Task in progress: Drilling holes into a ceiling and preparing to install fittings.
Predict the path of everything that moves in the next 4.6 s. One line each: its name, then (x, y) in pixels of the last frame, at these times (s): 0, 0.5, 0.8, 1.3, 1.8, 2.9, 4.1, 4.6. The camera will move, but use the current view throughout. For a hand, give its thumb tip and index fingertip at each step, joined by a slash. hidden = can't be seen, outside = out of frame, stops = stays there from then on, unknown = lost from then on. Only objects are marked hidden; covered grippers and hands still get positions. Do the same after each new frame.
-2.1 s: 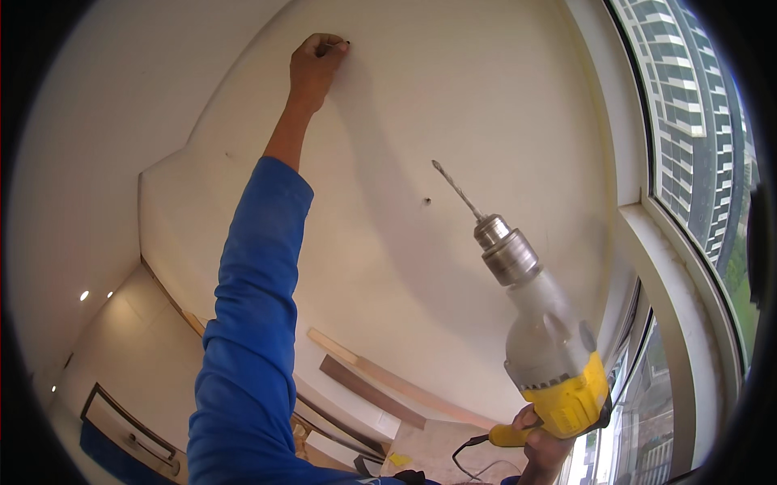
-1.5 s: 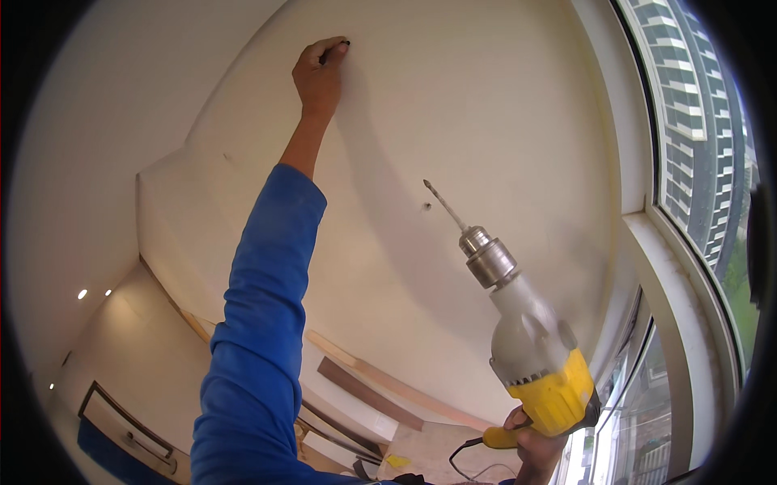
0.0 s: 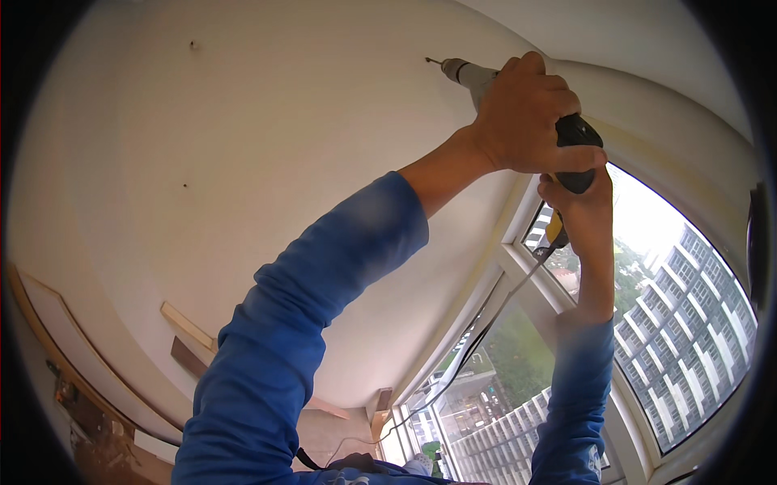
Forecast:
yellow and grey corded drill: (534, 115) (529, 91) (511, 76) (523, 61) (527, 52) (529, 55) (526, 56) (525, 60)
left hand: (592, 163)/(559, 120) (590, 119)/(557, 80) (580, 98)/(546, 66) (592, 72)/(546, 46) (590, 47)/(558, 36) (583, 77)/(552, 52) (600, 59)/(562, 44) (588, 75)/(549, 54)
right hand: (546, 184)/(563, 152) (561, 148)/(568, 107) (563, 126)/(557, 78) (580, 113)/(585, 66) (585, 110)/(596, 70) (591, 122)/(609, 92) (583, 116)/(603, 79) (584, 127)/(606, 96)

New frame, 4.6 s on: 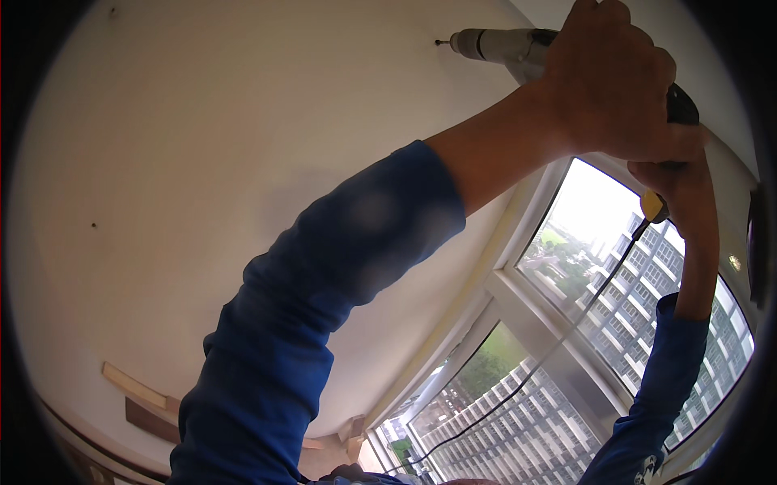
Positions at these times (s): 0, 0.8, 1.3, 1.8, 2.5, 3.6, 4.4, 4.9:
left hand: (705, 138)/(655, 87) (671, 100)/(636, 76) (707, 132)/(657, 83) (703, 126)/(651, 83) (702, 119)/(654, 81) (703, 133)/(655, 88) (703, 126)/(656, 84) (698, 129)/(652, 85)
right hand: (632, 161)/(650, 127) (630, 148)/(645, 116) (637, 150)/(654, 117) (635, 152)/(650, 122) (632, 145)/(647, 113) (637, 150)/(648, 111) (636, 148)/(651, 114) (632, 158)/(649, 122)

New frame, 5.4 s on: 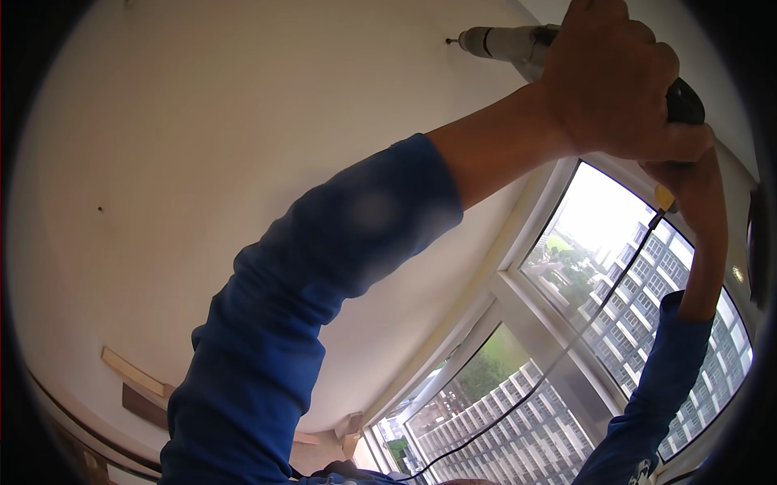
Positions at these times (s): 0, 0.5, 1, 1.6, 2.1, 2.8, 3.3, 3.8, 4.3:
yellow and grey corded drill: (595, 70) (595, 72) (596, 69) (602, 74) (599, 73) (588, 78) (643, 122) (590, 338) (611, 366)
left hand: (702, 120)/(656, 81) (704, 144)/(659, 89) (710, 131)/(661, 83) (709, 134)/(662, 87) (707, 146)/(662, 90) (676, 130)/(637, 80) (694, 194)/(671, 136) (598, 359)/(587, 361) (310, 245)/(307, 239)
right hand: (643, 152)/(659, 120) (638, 160)/(656, 127) (645, 154)/(656, 122) (642, 165)/(659, 130) (642, 162)/(660, 129) (635, 147)/(646, 107) (652, 210)/(659, 148) (554, 401)/(558, 379) (564, 434)/(560, 414)

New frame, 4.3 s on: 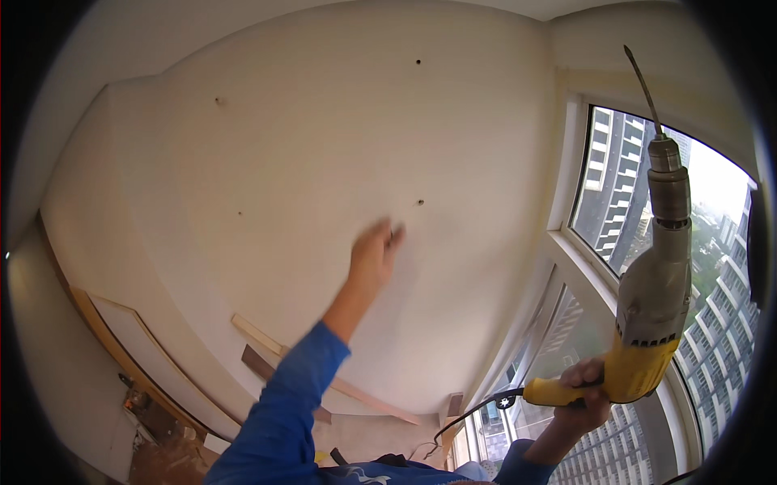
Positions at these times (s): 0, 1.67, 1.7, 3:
yellow and grey corded drill: (649, 309) (521, 329) (518, 327) (518, 351)
small metal wall anchor: (393, 235) (377, 50) (378, 50) (365, 338)
left hand: (382, 220)/(383, 218) (392, 53)/(386, 49) (391, 53)/(386, 50) (363, 314)/(380, 318)
right hand: (590, 389)/(591, 366) (512, 389)/(518, 369) (507, 388)/(514, 367) (507, 409)/(498, 394)

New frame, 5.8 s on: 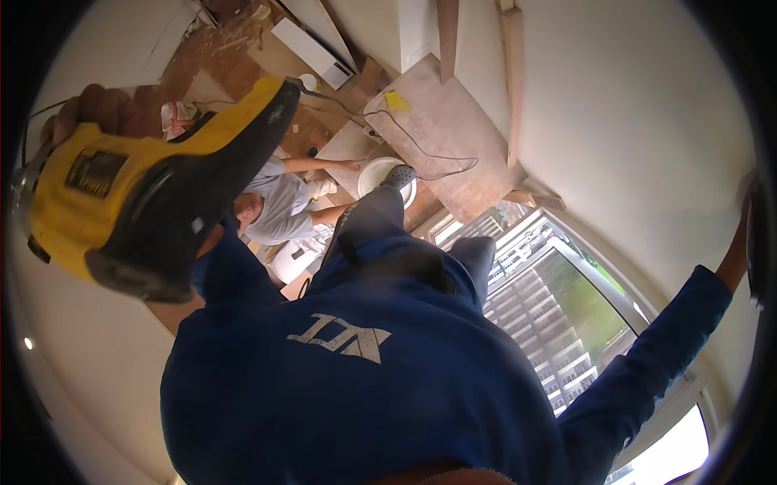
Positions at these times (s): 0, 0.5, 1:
yellow and grey corded drill: (128, 200) (165, 156) (233, 173)
left hand: (87, 120)/(90, 115) (80, 177)/(112, 104) (163, 192)/(211, 125)

